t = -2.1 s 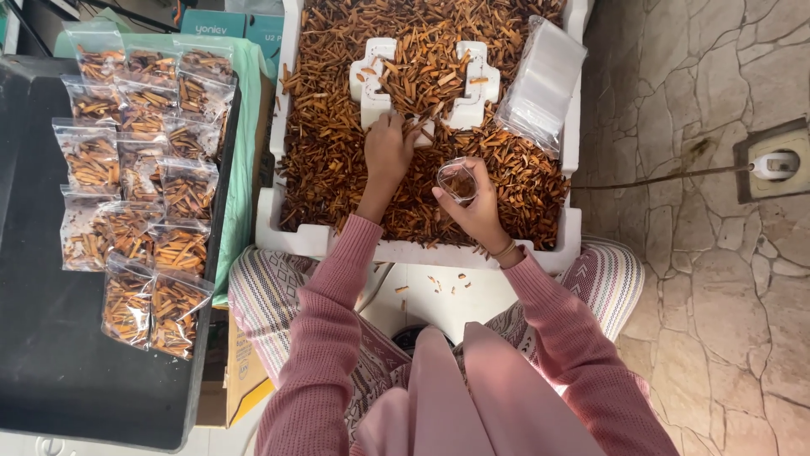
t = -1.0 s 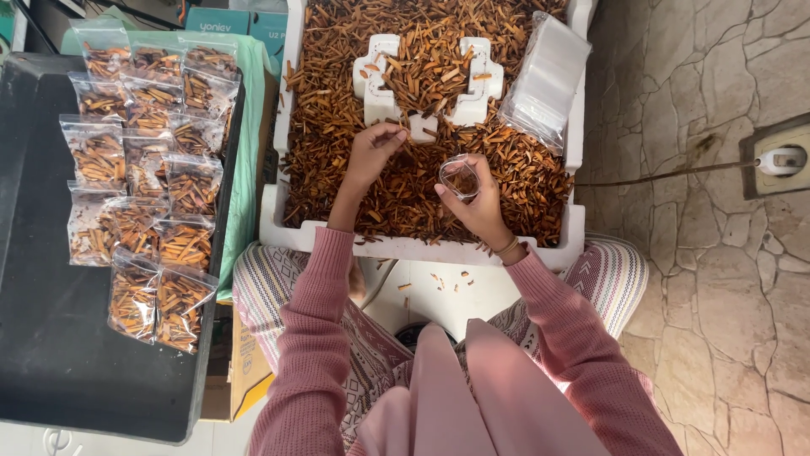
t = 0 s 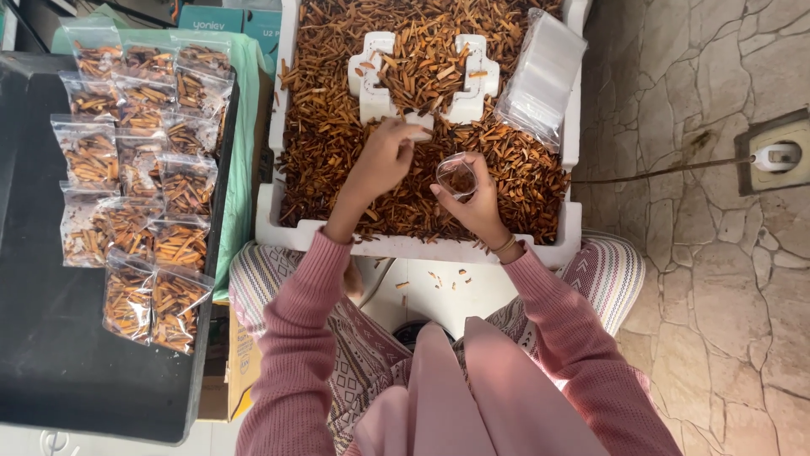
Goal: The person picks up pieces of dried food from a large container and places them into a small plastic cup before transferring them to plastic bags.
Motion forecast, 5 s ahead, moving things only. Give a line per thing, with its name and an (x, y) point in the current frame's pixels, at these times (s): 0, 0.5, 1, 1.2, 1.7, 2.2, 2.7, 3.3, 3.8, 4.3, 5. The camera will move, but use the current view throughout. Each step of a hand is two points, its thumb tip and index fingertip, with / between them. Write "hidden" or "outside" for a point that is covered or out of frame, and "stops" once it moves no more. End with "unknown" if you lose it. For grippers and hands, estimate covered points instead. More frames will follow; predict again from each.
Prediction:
orange-brown dried food piece: hidden hidden hidden hidden hidden hidden (397, 126) (454, 156) hidden hidden hidden
left hand: (408, 144)/(423, 129) (410, 136)/(397, 125) (404, 140)/(399, 132) (396, 138)/(397, 131) (407, 141)/(400, 136) (399, 140)/(397, 134) (392, 132)/(396, 126) (441, 159)/(451, 144) (414, 116)/(417, 107) (431, 102)/(433, 89) (420, 113)/(420, 104)

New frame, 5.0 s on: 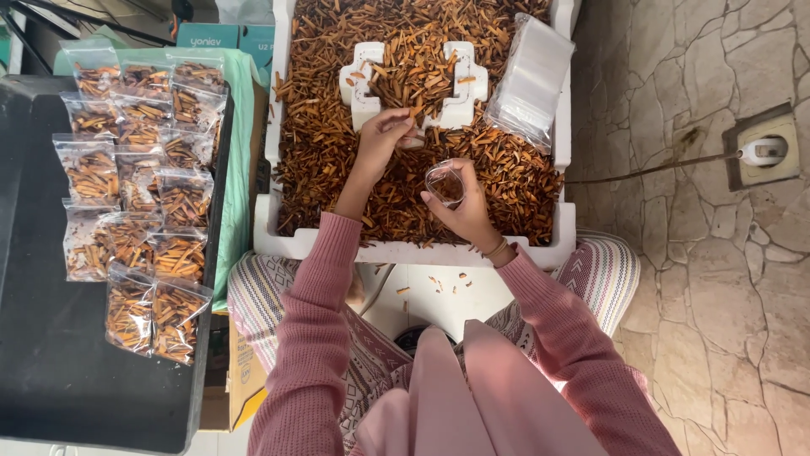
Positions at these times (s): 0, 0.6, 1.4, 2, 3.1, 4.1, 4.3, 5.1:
orange-brown dried food piece: (414, 111) (450, 175) hidden hidden hidden hidden hidden hidden
orange-brown dried food piece: hidden hidden hidden (410, 119) (452, 174) hidden hidden hidden
orange-brown dried food piece: hidden hidden hidden hidden hidden hidden (429, 88) (416, 130)
left hand: (409, 121)/(410, 111) (444, 175)/(452, 164) (423, 119)/(417, 116) (407, 126)/(401, 135) (449, 181)/(467, 167) (428, 85)/(431, 77) (424, 93)/(424, 90) (409, 128)/(410, 130)

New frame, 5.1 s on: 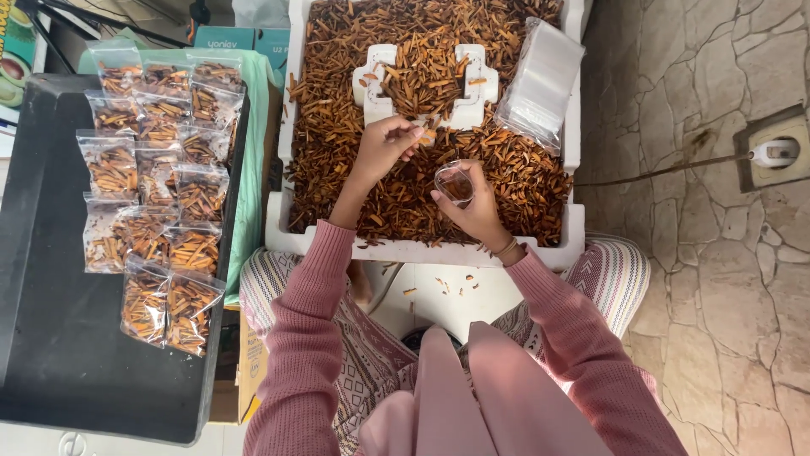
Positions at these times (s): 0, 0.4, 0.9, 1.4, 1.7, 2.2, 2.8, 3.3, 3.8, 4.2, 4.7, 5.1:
orange-brown dried food piece: (427, 133) (424, 140) (454, 161) hidden hidden hidden hidden hidden hidden hidden hidden hidden
orange-brown dried food piece: hidden hidden hidden hidden hidden hidden (418, 118) (423, 142) (447, 158) hidden hidden hidden
left hand: (419, 131)/(420, 133) (418, 136)/(419, 139) (444, 157)/(450, 154) (420, 122)/(423, 110) (436, 111)/(428, 87) (422, 108)/(420, 96) (420, 120)/(422, 117) (419, 143)/(426, 143) (435, 156)/(443, 153) (448, 171)/(470, 144) (437, 110)/(402, 99) (416, 115)/(409, 105)

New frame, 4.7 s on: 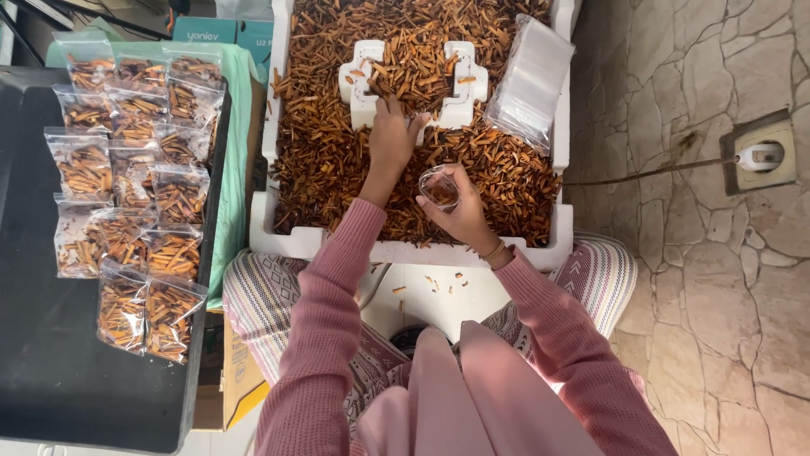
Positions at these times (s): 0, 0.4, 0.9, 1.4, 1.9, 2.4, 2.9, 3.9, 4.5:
small open clear plastic bag: (439, 189) (440, 187) (440, 187) (439, 187) (440, 187) (443, 193) (515, 155) (491, 162) (462, 178)
left hand: (427, 110)/(391, 99) (406, 115)/(399, 105) (410, 131)/(403, 126) (400, 129)/(400, 125) (408, 140)/(412, 131) (445, 174)/(452, 154) (445, 149)/(430, 127) (424, 141)/(430, 137) (415, 144)/(419, 145)
right hand: (418, 198)/(434, 181) (419, 198)/(435, 181) (420, 197)/(436, 182) (419, 197)/(435, 182) (420, 196)/(435, 181) (421, 198)/(437, 181) (487, 153)/(516, 140) (465, 163)/(490, 152) (441, 184)/(459, 169)

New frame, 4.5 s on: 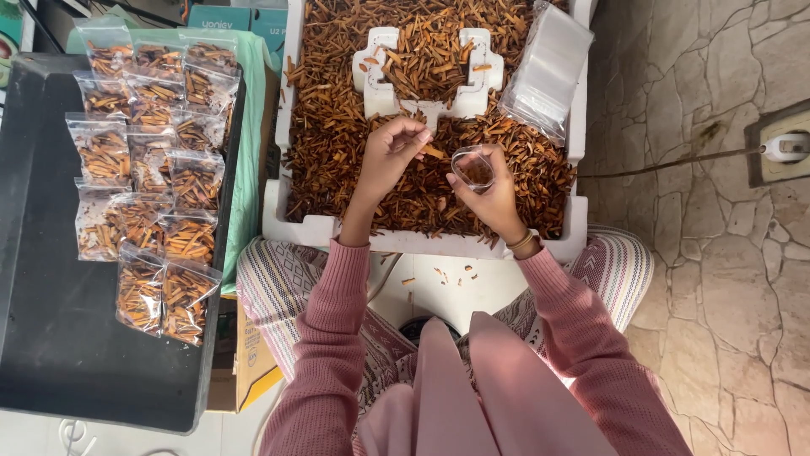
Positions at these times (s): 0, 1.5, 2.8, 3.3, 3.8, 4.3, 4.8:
orange-brown dried food piece: hidden hidden (434, 149) (454, 147) hidden hidden hidden
orange-brown dried food piece: hidden hidden hidden hidden hidden (413, 125) (435, 133)
left hand: (425, 132)/(429, 134) (416, 176)/(417, 166) (436, 151)/(439, 143) (455, 150)/(463, 140) (404, 116)/(396, 112) (404, 126)/(408, 123) (433, 137)/(433, 130)

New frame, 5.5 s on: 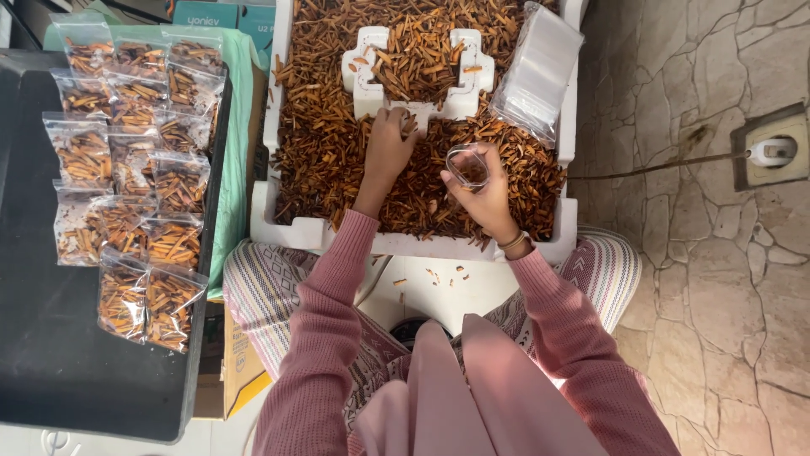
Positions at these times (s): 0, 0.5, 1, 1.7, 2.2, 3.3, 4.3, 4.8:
orange-brown dried food piece: hidden (412, 122) (433, 124) hidden hidden hidden hidden hidden
orange-brown dried food piece: hidden hidden hidden hidden hidden (420, 128) (466, 172) hidden
left hand: (421, 127)/(404, 114) (409, 125)/(408, 126) (433, 129)/(437, 126) (415, 89)/(411, 80) (421, 69)/(415, 64) (420, 117)/(420, 109) (460, 168)/(472, 152) (362, 167)/(337, 147)

